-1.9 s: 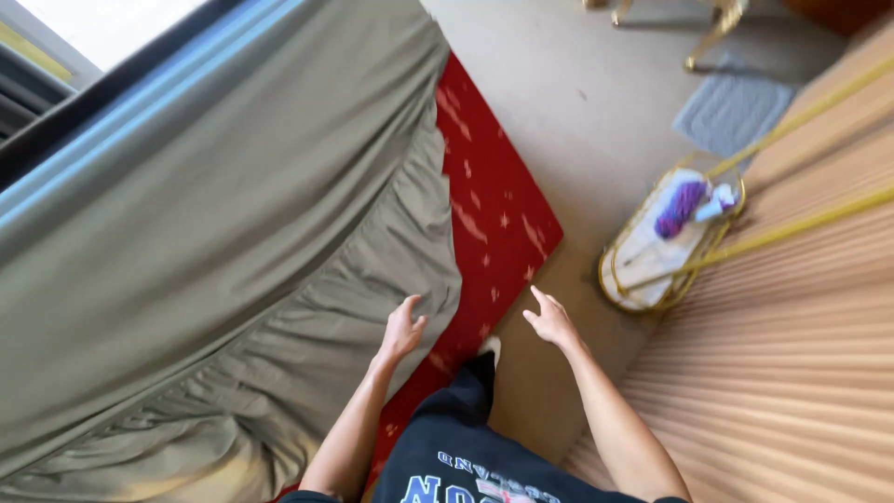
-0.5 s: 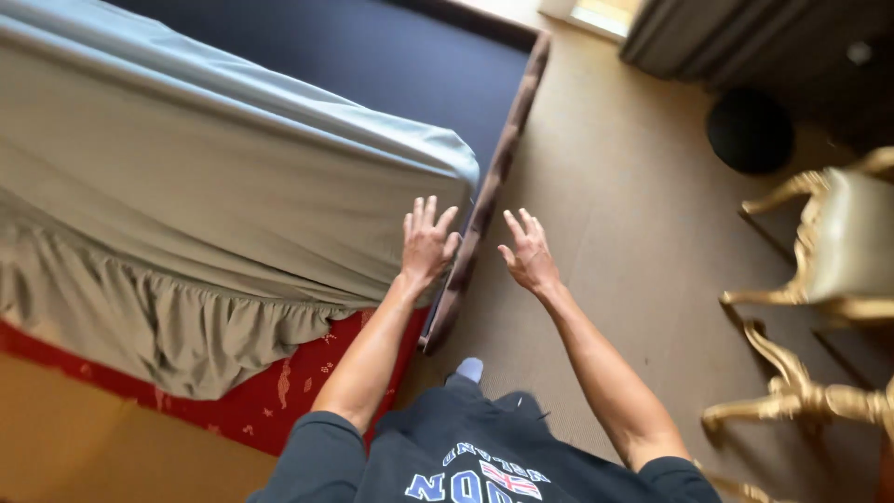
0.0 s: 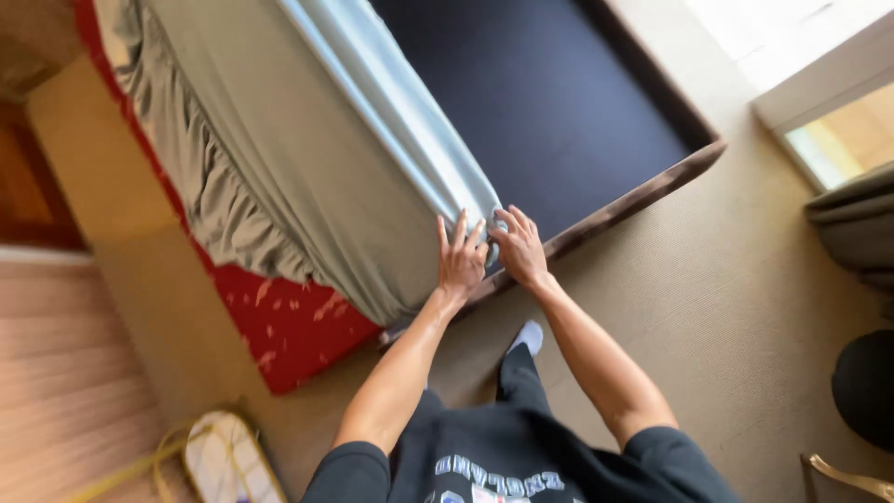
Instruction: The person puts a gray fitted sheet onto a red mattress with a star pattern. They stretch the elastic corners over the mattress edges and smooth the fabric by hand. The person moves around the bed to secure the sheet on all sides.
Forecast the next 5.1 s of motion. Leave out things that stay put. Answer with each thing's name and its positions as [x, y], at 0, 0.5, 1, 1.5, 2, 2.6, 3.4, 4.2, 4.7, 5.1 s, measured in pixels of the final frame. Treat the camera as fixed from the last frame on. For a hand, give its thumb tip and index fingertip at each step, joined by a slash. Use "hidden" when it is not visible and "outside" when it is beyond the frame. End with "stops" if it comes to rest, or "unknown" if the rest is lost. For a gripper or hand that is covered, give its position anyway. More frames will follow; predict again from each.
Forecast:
gray fitted sheet: [286, 147] [375, 197] [377, 225] [375, 189] [402, 192] [385, 193] [378, 174] [356, 181] [392, 186] [414, 187]
left hand: [486, 242]/[486, 238] [496, 360]/[500, 363] [369, 383]/[371, 384] [330, 322]/[330, 324] [447, 260]/[443, 253] [502, 276]/[479, 265] [503, 219]/[497, 219] [476, 254]/[467, 249] [513, 327]/[496, 326] [530, 250]/[498, 242]
right hand: [499, 239]/[491, 231] [532, 357]/[516, 352] [483, 344]/[472, 329] [543, 237]/[541, 243] [563, 142]/[558, 142] [506, 227]/[502, 224] [492, 223]/[484, 219] [561, 225]/[567, 229] [578, 239]/[576, 233] [562, 207]/[566, 209]

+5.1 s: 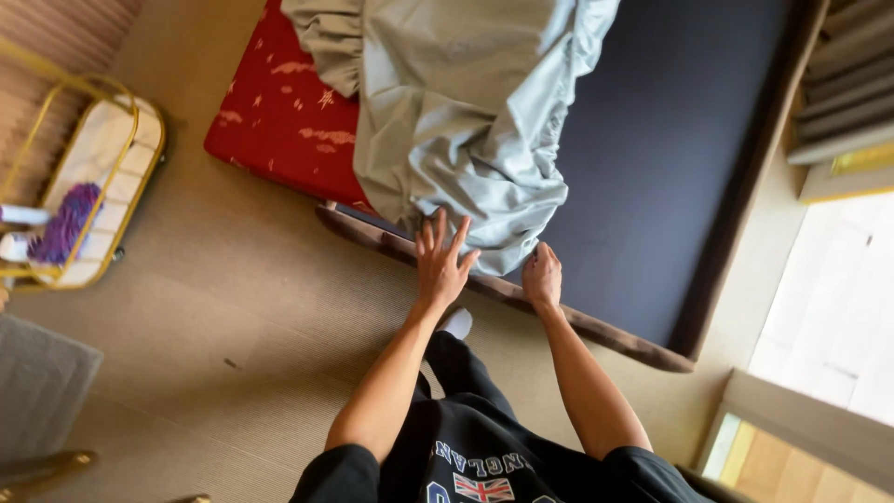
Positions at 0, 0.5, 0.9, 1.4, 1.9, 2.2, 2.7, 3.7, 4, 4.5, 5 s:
gray fitted sheet: [461, 112] [508, 92] [496, 78] [490, 31] [471, 68] outside outside outside outside [429, 51] [456, 119]
left hand: [476, 249]/[462, 215] [484, 249]/[475, 237] [473, 253]/[445, 225] [477, 238]/[457, 232] [459, 319]/[423, 333] [439, 282]/[418, 289] [442, 124]/[411, 106] outside [349, 9]/outside [362, 221]/[333, 209] [376, 285]/[358, 272]
right hand: [534, 255]/[534, 260] [551, 250]/[543, 237] [551, 276]/[584, 221] [550, 258]/[562, 205] [530, 297]/[529, 293] [615, 223]/[617, 224] [769, 46]/[771, 49] outside outside [523, 130]/[505, 120] [508, 200]/[498, 194]

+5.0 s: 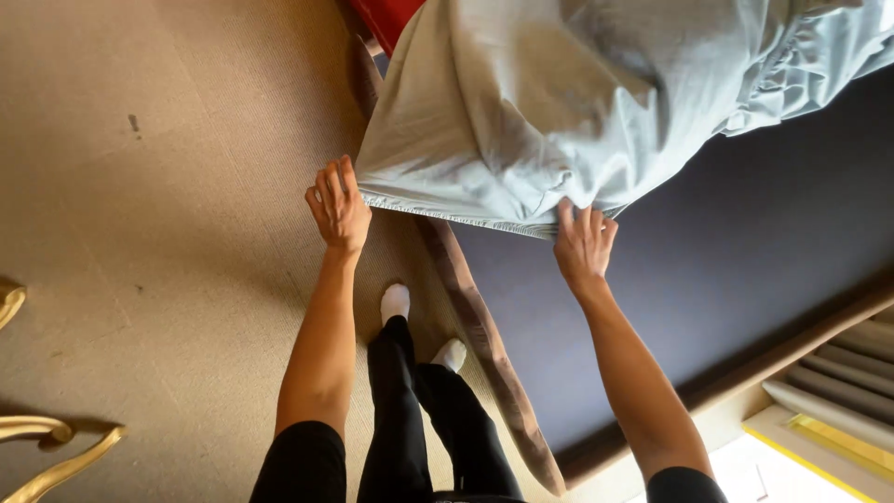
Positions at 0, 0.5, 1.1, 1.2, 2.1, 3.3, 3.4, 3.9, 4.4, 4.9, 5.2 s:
gray fitted sheet: [580, 105] [607, 98] [679, 43] [710, 12] [710, 12] [710, 12] [710, 12] [710, 12] outside outside outside
left hand: [348, 191]/[342, 158] [411, 184]/[411, 168] [418, 175]/[414, 175] [441, 212]/[420, 211] outside outside outside outside outside outside outside
right hand: [572, 230]/[567, 214] [559, 247]/[550, 217] [657, 257]/[667, 226] [705, 242]/[711, 219] outside outside outside outside outside outside outside

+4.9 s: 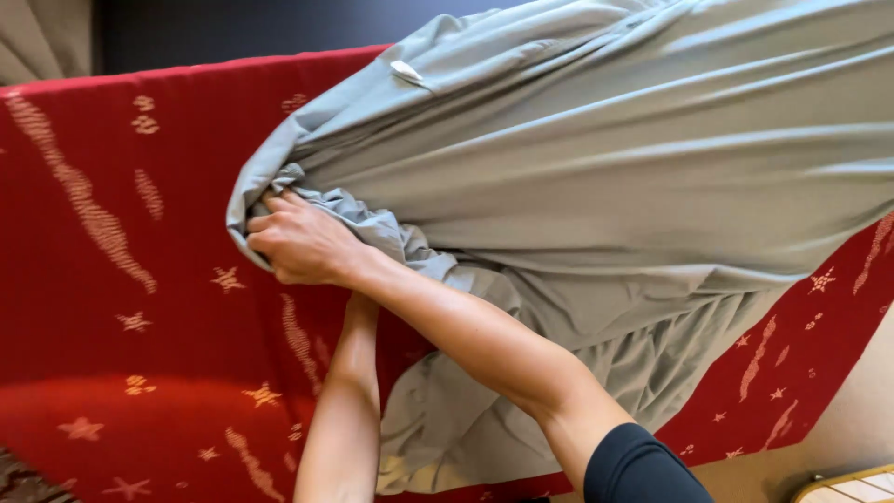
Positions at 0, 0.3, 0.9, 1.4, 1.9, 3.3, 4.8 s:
gray fitted sheet: [587, 224] [541, 239] [558, 263] [563, 248] [518, 245] [458, 277] [536, 249]
left hand: [340, 261]/[338, 256] [108, 263]/[98, 239] [252, 149]/[247, 160] [41, 67]/[53, 88] [49, 123]/[78, 152] outside [247, 223]/[243, 208]
right hand: [278, 260]/[276, 252] [185, 305]/[181, 302] [190, 410]/[190, 385] [179, 410]/[169, 370] [196, 283]/[217, 224] outside outside/[411, 489]

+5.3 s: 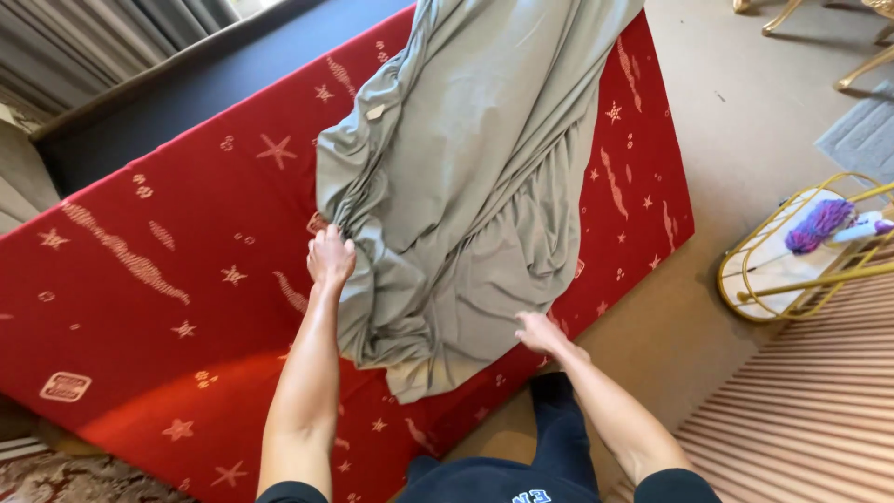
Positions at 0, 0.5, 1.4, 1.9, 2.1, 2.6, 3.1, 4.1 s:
gray fitted sheet: [461, 196] [461, 196] [461, 196] [466, 139] [498, 118] [540, 100] [618, 52] outside
left hand: [350, 245]/[338, 237] [459, 217]/[434, 200] [592, 166]/[566, 164] [585, 25]/[561, 23] [592, 4]/[569, 2] outside [650, 6]/[635, 26] outside/[671, 8]
right hand: [516, 334]/[516, 315] [637, 163]/[638, 147] outside outside outside outside [615, 12]/[606, 18] outside

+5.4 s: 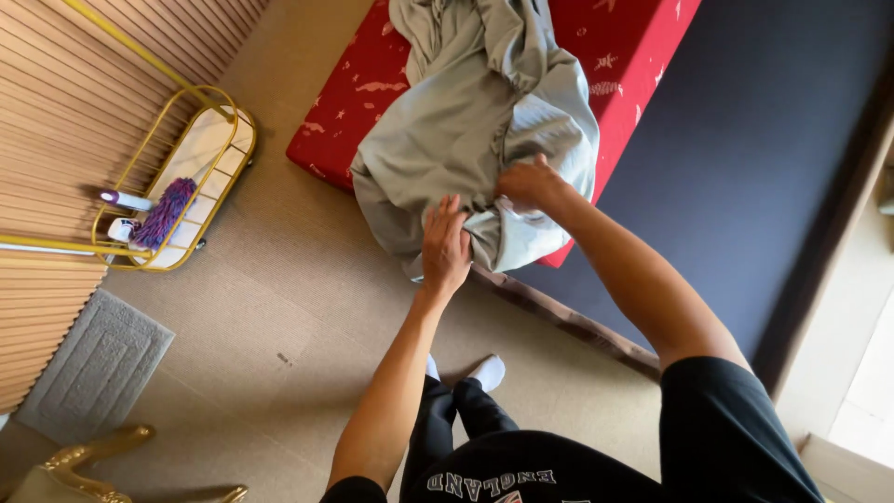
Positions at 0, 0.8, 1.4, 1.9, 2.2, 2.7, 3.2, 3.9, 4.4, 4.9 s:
gray fitted sheet: [475, 140] [500, 92] [497, 177] [502, 160] [506, 116] stops
left hand: [462, 228]/[463, 214] [388, 130]/[380, 74] [480, 325]/[474, 290] [480, 285]/[455, 267] [541, 246]/[512, 215] [430, 263]/[401, 233] [271, 166]/[240, 130] outside outside outside
right hand: [515, 202]/[490, 201] [678, 56]/[675, 30] [602, 278]/[598, 235] [579, 271]/[583, 240] [601, 241]/[607, 212] [502, 224]/[516, 175] [398, 118]/[412, 67] outside outside outside

